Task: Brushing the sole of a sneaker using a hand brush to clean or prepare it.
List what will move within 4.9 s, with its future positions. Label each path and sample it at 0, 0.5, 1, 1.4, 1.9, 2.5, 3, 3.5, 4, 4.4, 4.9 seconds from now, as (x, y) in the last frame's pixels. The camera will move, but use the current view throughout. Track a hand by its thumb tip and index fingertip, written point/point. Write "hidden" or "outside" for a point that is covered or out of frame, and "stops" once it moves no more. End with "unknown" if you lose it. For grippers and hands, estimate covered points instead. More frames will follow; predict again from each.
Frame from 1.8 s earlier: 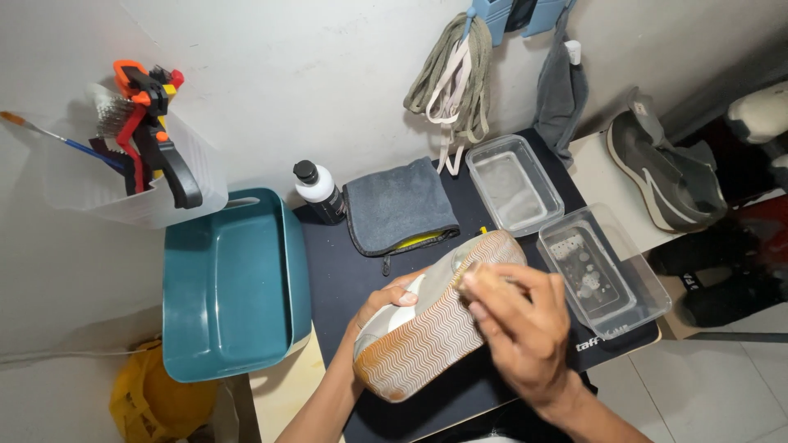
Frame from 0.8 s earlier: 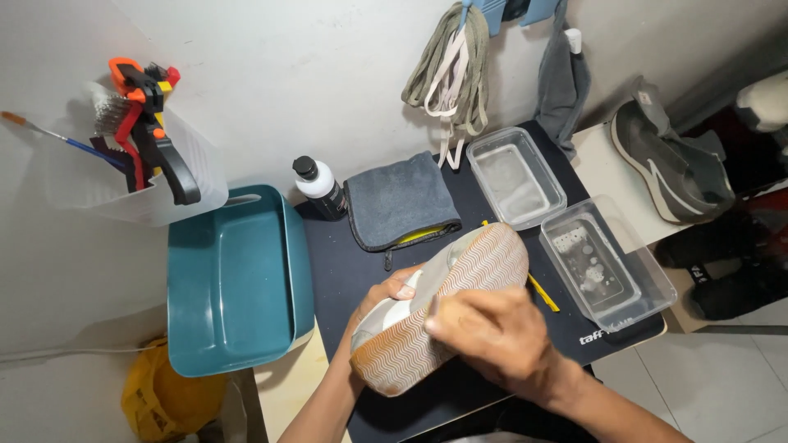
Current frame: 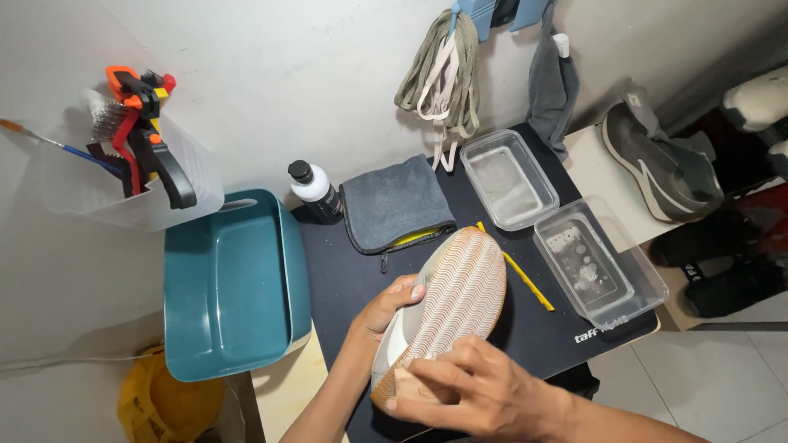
grey and white sneaker with gum sole: (446, 314) (439, 331) (435, 331) (442, 313) (432, 324) (429, 324) (434, 314) (429, 320) (441, 310) (431, 328) (436, 334)
wooden hand brush with yellow bristles: (416, 388) (493, 235) (467, 285) (442, 337) (490, 258) (462, 297) (439, 312) (457, 274) (435, 327) (454, 301) (486, 262)
left hand: (432, 288)/(450, 288) (441, 295)/(455, 301) (432, 296)/(447, 302) (429, 287)/(444, 298) (434, 278)/(444, 291) (424, 277)/(436, 293) (426, 271)/(433, 290) (426, 273)/(440, 285) (427, 276)/(437, 289) (436, 284)/(443, 300) (440, 288)/(448, 301)
right hand: (431, 382)/(394, 404) (479, 254)/(466, 237) (467, 307)/(447, 288) (444, 364)/(418, 343) (466, 270)/(466, 250) (439, 317)/(428, 298) (429, 329)/(410, 312) (442, 290)/(434, 270) (423, 352)/(407, 331) (436, 316)/(428, 303) (459, 272)/(455, 257)

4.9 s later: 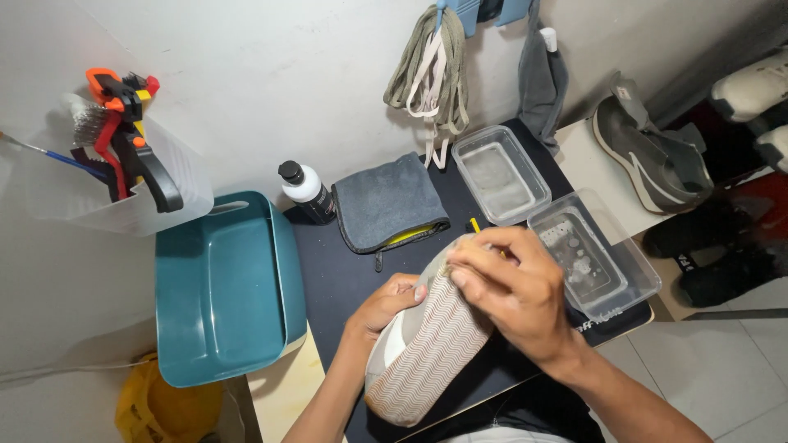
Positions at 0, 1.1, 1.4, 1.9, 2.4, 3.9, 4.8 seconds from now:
grey and white sneaker with gum sole: (433, 332) (435, 305) (427, 318) (427, 320) (438, 311) (432, 322) (416, 285)
wooden hand brush with yellow bristles: (480, 258) (428, 339) (469, 258) (476, 249) (416, 383) (477, 242) (441, 292)
left hand: (436, 286)/(444, 299) (422, 270)/(431, 291) (428, 268)/(438, 283) (431, 268)/(441, 284) (420, 275)/(436, 291) (431, 269)/(437, 291) (386, 245)/(416, 243)
right hand: (454, 270)/(450, 254) (419, 358)/(401, 344) (445, 274)/(441, 259) (453, 266)/(448, 250) (406, 410)/(386, 401) (450, 256)/(446, 242) (445, 302)/(426, 274)

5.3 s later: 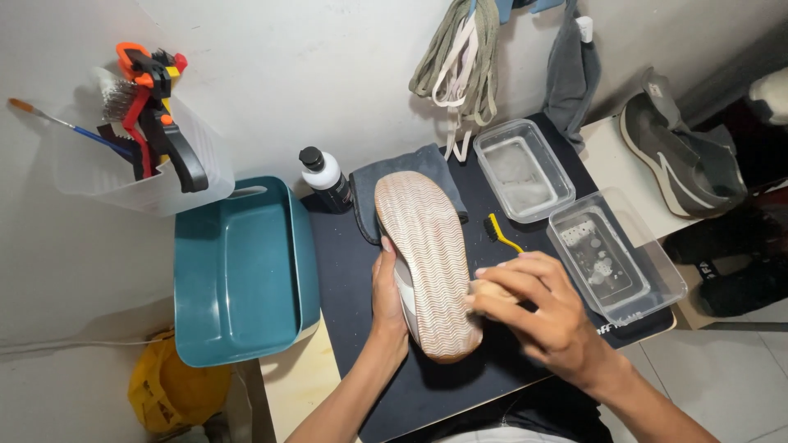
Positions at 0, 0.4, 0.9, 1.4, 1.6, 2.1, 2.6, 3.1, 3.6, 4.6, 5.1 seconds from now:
grey and white sneaker with gum sole: (427, 266) (421, 258) (420, 259) (419, 268) (417, 269) (415, 275) (417, 285) (427, 294) (414, 287) stops
wooden hand brush with yellow bristles: (490, 298) (473, 327) (495, 316) (521, 285) (481, 373) (505, 337) (520, 313) (534, 298) (517, 301) (549, 299) (547, 307)
left hand: (386, 239)/(417, 238) (399, 259)/(407, 247) (420, 272)/(410, 243) (405, 279)/(397, 245) (407, 287)/(400, 259) (412, 302)/(402, 273) (409, 313)/(398, 285) (417, 326)/(410, 299) (401, 316)/(387, 288) (395, 307)/(387, 276) (394, 304)/(384, 272)
right hand: (507, 326)/(473, 299) (449, 358)/(444, 334) (494, 329)/(488, 305) (520, 296)/(522, 272) (473, 420)/(476, 370) (498, 359)/(501, 322) (512, 326)/(517, 298) (531, 307)/(537, 283) (519, 304)/(520, 286) (553, 316)/(560, 301) (554, 338)/(560, 309)

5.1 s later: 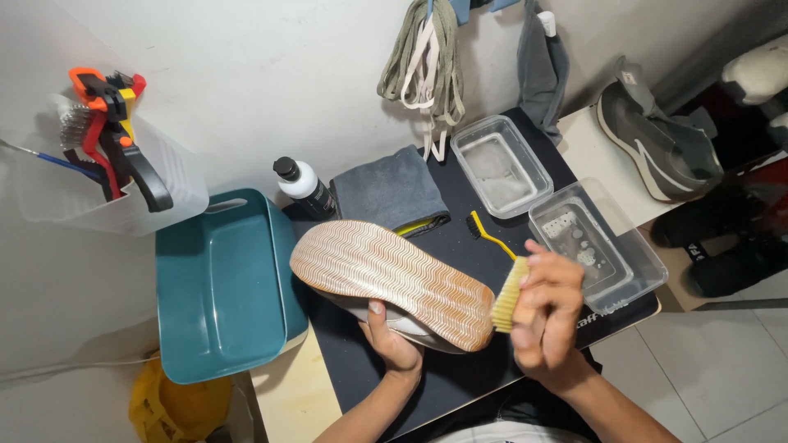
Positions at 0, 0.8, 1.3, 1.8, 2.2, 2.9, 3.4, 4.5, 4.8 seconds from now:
grey and white sneaker with gum sole: (393, 284) (400, 279) (408, 282) (411, 282) (410, 269) (423, 288) (425, 294) (422, 285) (414, 281)
wooden hand brush with yellow bristles: (515, 297) (499, 286) (483, 293) (471, 283) (447, 330) (469, 246) (468, 242) (479, 240) (460, 277)
left hand: (373, 304)/(364, 273) (393, 306)/(382, 284) (399, 304)/(391, 279) (398, 297)/(396, 271) (406, 296)/(408, 282) (402, 299)/(396, 275) (404, 304)/(397, 278) (413, 300)/(410, 274) (414, 300)/(410, 283)
right hand: (522, 326)/(528, 298) (500, 287)/(500, 271) (483, 296)/(480, 276) (463, 289)/(468, 265) (434, 346)/(442, 311) (452, 253)/(465, 231) (449, 245)/(462, 225) (457, 246)/(476, 224) (437, 291)/(457, 263)

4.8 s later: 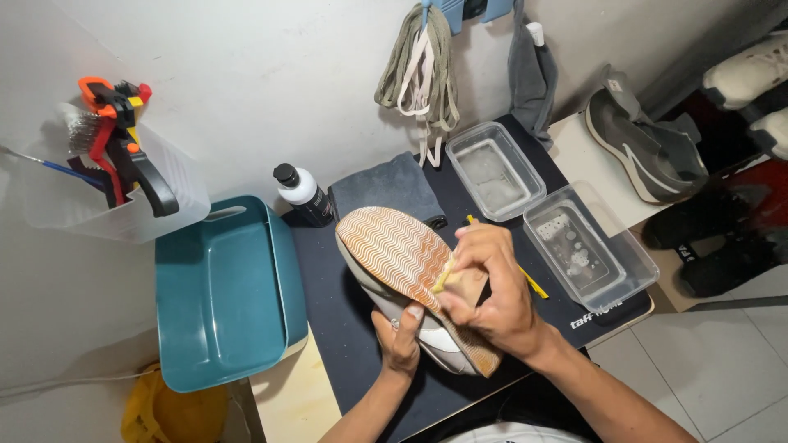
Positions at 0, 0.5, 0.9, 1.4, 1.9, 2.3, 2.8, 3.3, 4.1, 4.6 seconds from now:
grey and white sneaker with gum sole: (414, 288) (415, 296) (421, 282) (431, 286) (450, 309) (451, 307) (450, 306) (454, 312) (465, 312) (457, 308)
wooden hand brush with yellow bristles: (461, 282) (471, 301) (441, 327) (455, 301) (464, 279) (463, 279) (472, 292) (469, 293) (500, 236) (496, 228)
left hand: (414, 306)/(410, 290) (406, 314)/(400, 294) (423, 313)/(408, 308) (439, 319)/(414, 316) (453, 313)/(443, 325) (455, 305)/(446, 313) (454, 311)/(458, 308) (452, 322)/(438, 332) (460, 323)/(468, 313) (446, 327)/(447, 273)
right hand: (438, 296)/(457, 268) (445, 314)/(465, 287) (424, 362)/(438, 312) (441, 314)/(458, 286) (456, 283)/(464, 263) (453, 287)/(460, 263) (461, 306)/(475, 280) (455, 300)/(470, 278) (499, 240)/(500, 224) (492, 226)/(494, 208)

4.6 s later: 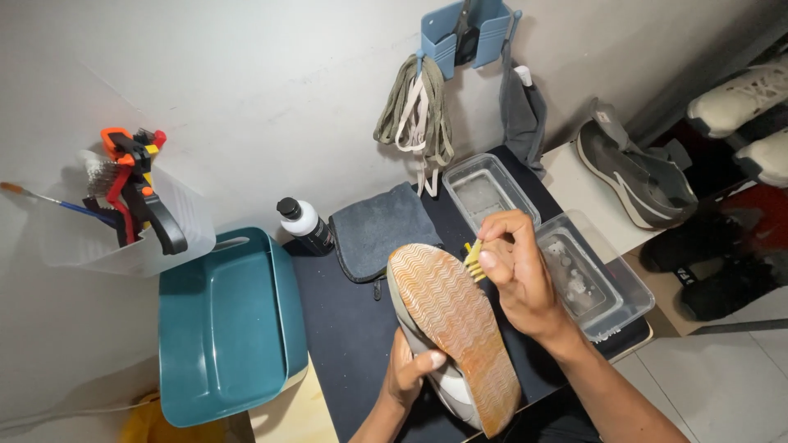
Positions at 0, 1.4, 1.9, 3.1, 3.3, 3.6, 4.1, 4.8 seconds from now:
grey and white sneaker with gum sole: (453, 336) (433, 347) (441, 355) (456, 377) (446, 362) (454, 380) (451, 381) (418, 352)
wooden hand brush with yellow bristles: (488, 258) (437, 256) (428, 260) (373, 311) (396, 246) (365, 315) (394, 322) (417, 384)
left hand: (442, 355)/(443, 300) (370, 309)/(397, 291) (392, 332)/(414, 310) (401, 334)/(411, 284) (403, 344)/(422, 298) (398, 337)/(415, 292) (388, 330)/(408, 290) (394, 284)/(427, 297)
right hand: (483, 256)/(486, 239) (420, 258)/(417, 253) (408, 262)/(401, 260) (350, 333)/(339, 320) (375, 257)/(376, 254) (342, 336)/(334, 324) (365, 341)/(364, 322) (398, 442)/outside

